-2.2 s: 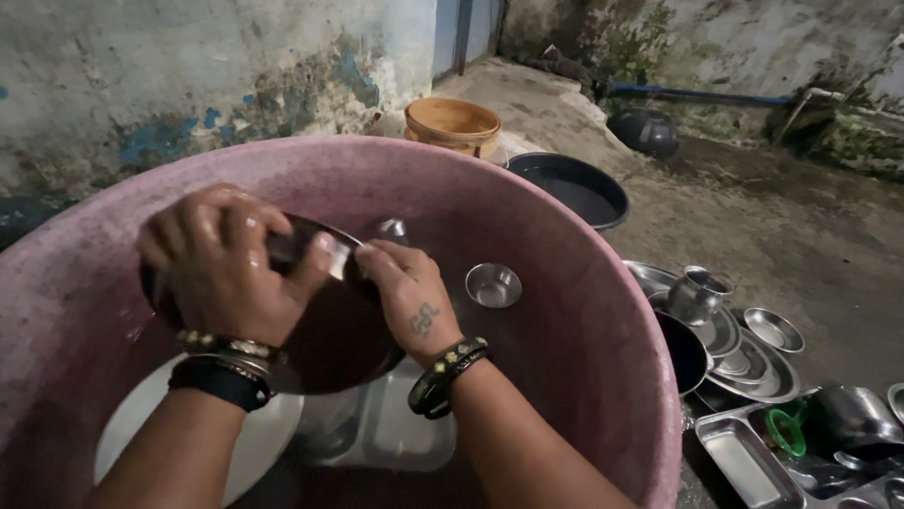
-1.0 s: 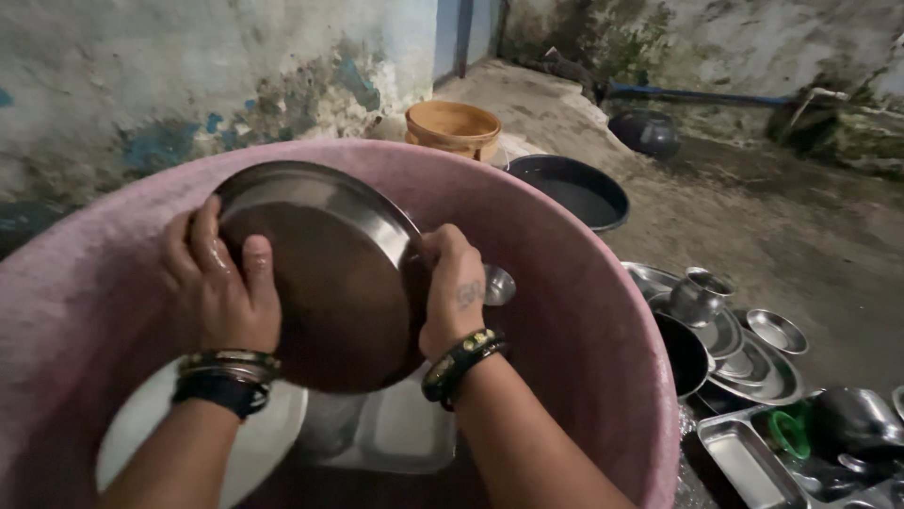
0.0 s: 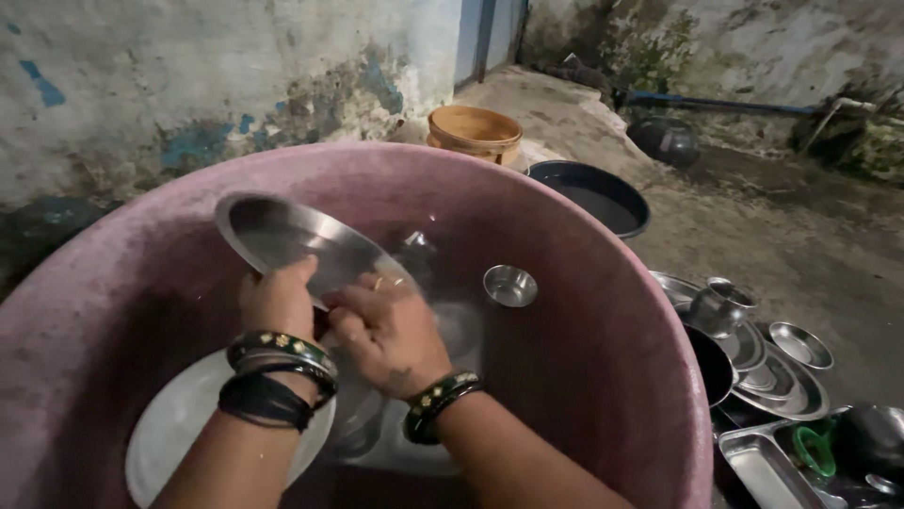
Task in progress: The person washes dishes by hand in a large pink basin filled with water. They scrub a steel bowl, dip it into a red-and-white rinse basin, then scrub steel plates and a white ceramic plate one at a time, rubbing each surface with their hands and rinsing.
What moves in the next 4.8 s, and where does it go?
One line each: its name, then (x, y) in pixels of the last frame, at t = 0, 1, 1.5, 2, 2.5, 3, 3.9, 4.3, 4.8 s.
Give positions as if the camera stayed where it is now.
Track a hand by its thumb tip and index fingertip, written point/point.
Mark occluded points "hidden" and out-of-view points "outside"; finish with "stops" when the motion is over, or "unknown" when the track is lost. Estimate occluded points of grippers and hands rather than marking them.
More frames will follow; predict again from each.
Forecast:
round deep steel plate: (318, 262) (339, 282) (423, 310) (355, 249) (308, 246) (322, 231) (321, 226) (305, 246) (288, 227)
left hand: (309, 246)/(288, 239) (305, 268)/(307, 279) (342, 246)/(352, 260) (313, 231)/(306, 246) (213, 217)/(237, 223) (315, 246)/(279, 235) (330, 261)/(300, 253) (292, 255)/(276, 242) (305, 247)/(282, 237)
right hand: (346, 317)/(334, 301) (348, 271)/(319, 265) (357, 300)/(359, 252) (351, 327)/(362, 318) (367, 338)/(357, 314) (347, 320)/(335, 295) (348, 319)/(336, 282) (393, 307)/(394, 300) (376, 292)/(362, 288)

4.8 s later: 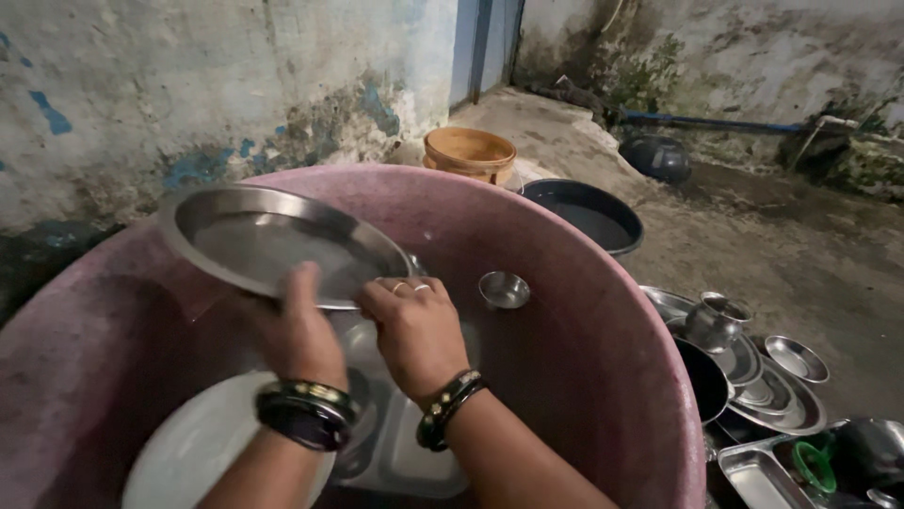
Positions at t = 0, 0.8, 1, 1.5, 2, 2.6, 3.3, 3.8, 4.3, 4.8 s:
round deep steel plate: (287, 247) (297, 262) (332, 262) (306, 264) (286, 255) (316, 265) (323, 270) (315, 281) (324, 315) (330, 313)
left hand: (303, 267)/(280, 258) (270, 260)/(270, 257) (321, 273)/(291, 264) (257, 258)/(257, 252) (229, 261)/(242, 247) (256, 264)/(265, 260) (271, 282)/(268, 284) (285, 280)/(264, 282) (298, 303)/(279, 270) (293, 314)/(294, 304)
right hand: (373, 311)/(359, 307) (376, 314)/(375, 304) (345, 328)/(338, 305) (343, 340)/(340, 320) (361, 333)/(361, 304) (340, 329)/(336, 312) (358, 323)/(346, 313) (374, 337)/(348, 317) (434, 386)/(440, 381) (322, 320)/(313, 307)

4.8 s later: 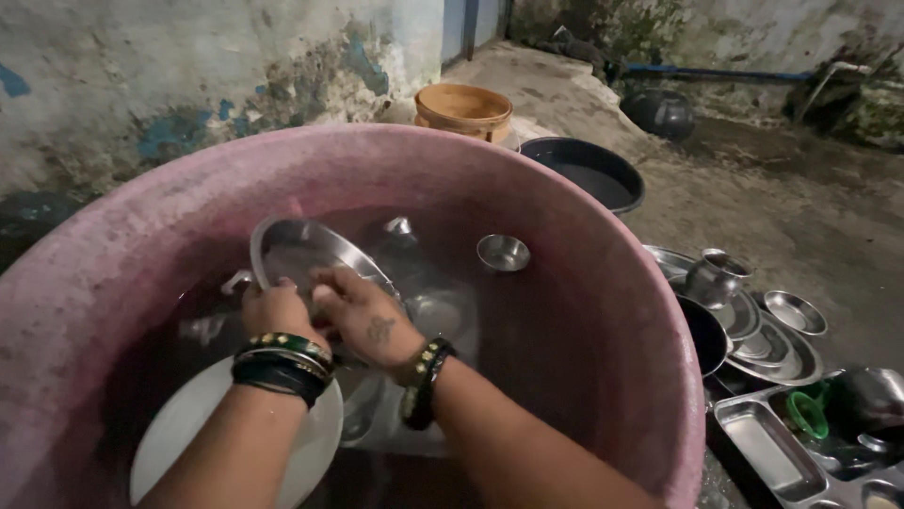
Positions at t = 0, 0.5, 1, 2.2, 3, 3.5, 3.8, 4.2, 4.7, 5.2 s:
round deep steel plate: (325, 280) (322, 283) (338, 260) (329, 274) (334, 273) (354, 290) (353, 293) (312, 306) (292, 309) (359, 246)
left hand: (287, 283)/(289, 273) (264, 236)/(292, 257) (280, 259)/(269, 277) (247, 275)/(269, 289) (267, 325)/(262, 329) (246, 370)/(249, 378) (245, 300)/(257, 304) (394, 274)/(402, 247) (366, 247)/(361, 226) (293, 235)/(258, 258)
right hand: (316, 287)/(306, 275) (308, 296)/(315, 296) (434, 224)/(402, 229) (293, 291)/(277, 265) (423, 244)/(406, 243) (429, 255)/(412, 252) (431, 255)/(413, 250) (404, 251)/(384, 246) (377, 241)/(362, 257) (463, 211)/(449, 233)

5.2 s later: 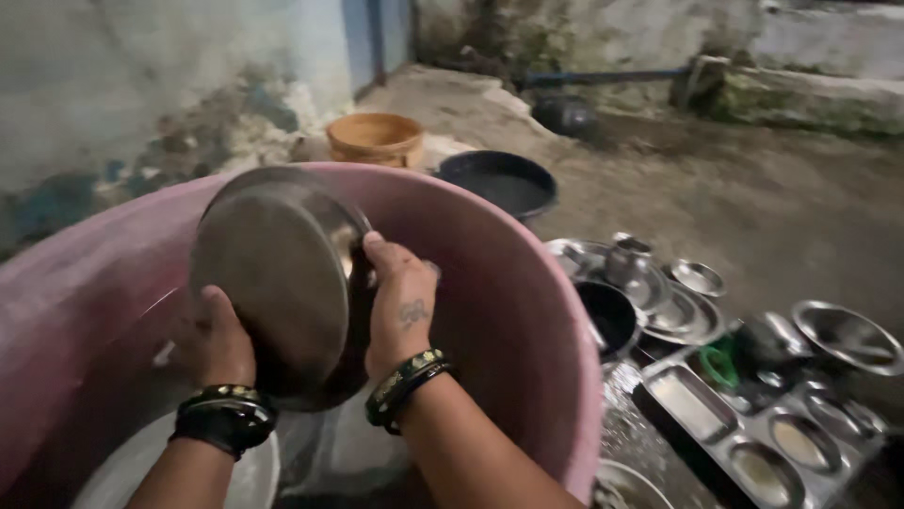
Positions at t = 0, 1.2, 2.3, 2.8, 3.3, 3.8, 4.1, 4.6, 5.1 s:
round deep steel plate: (282, 286) outside outside outside outside outside outside stops
left hand: (213, 285)/(180, 315) outside/(882, 309) outside outside outside outside outside outside (759, 322)/(749, 256)
right hand: (376, 237)/(366, 259) outside outside outside outside outside outside outside (775, 295)/(780, 265)

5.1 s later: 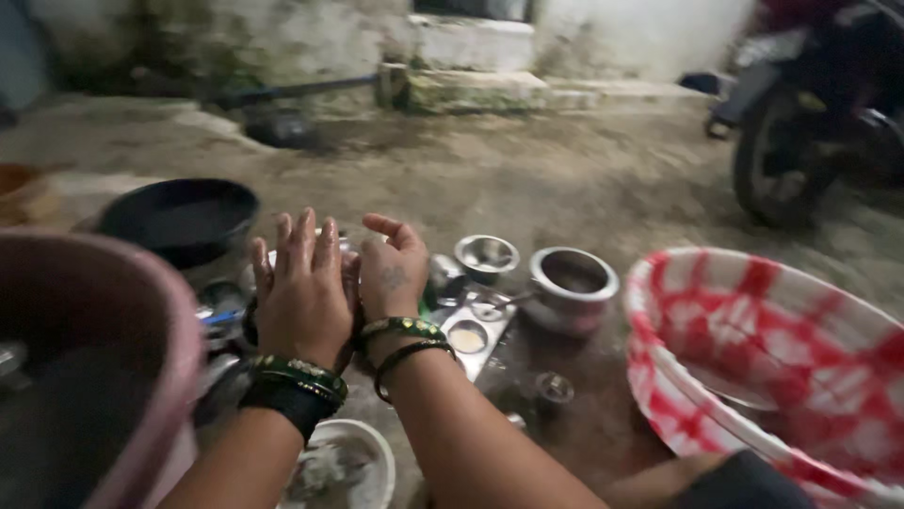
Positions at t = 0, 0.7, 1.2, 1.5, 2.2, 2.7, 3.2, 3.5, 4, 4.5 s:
left hand: (346, 266)/(329, 222) outside outside outside outside outside outside outside outside outside
right hand: (368, 243)/(368, 221) outside outside outside outside outside outside (43, 447)/(4, 454) outside outside

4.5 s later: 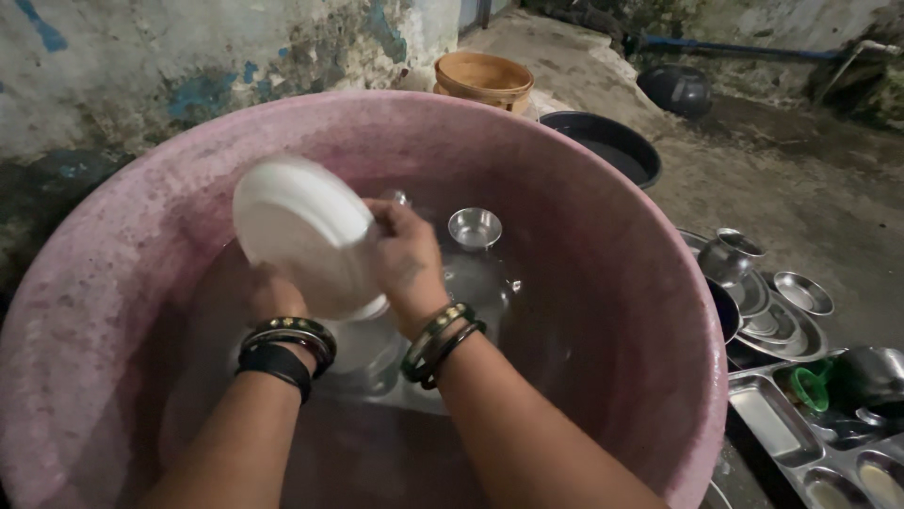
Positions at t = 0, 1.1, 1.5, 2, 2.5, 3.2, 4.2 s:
white ceramic plate: (311, 240) (355, 288) (394, 302) (349, 283) (358, 303) (352, 286) (353, 267)
left hand: (258, 251)/(268, 268) (277, 272)/(289, 299) (325, 261)/(314, 275) (259, 235)/(258, 250) (278, 273)/(280, 268) (359, 283)/(318, 248) (421, 309)/(428, 282)
right hand: (371, 227)/(359, 206) (365, 255)/(346, 235) (322, 286)/(331, 234) (452, 207)/(441, 235) (431, 274)/(427, 275) (422, 245)/(423, 242) (454, 213)/(439, 229)

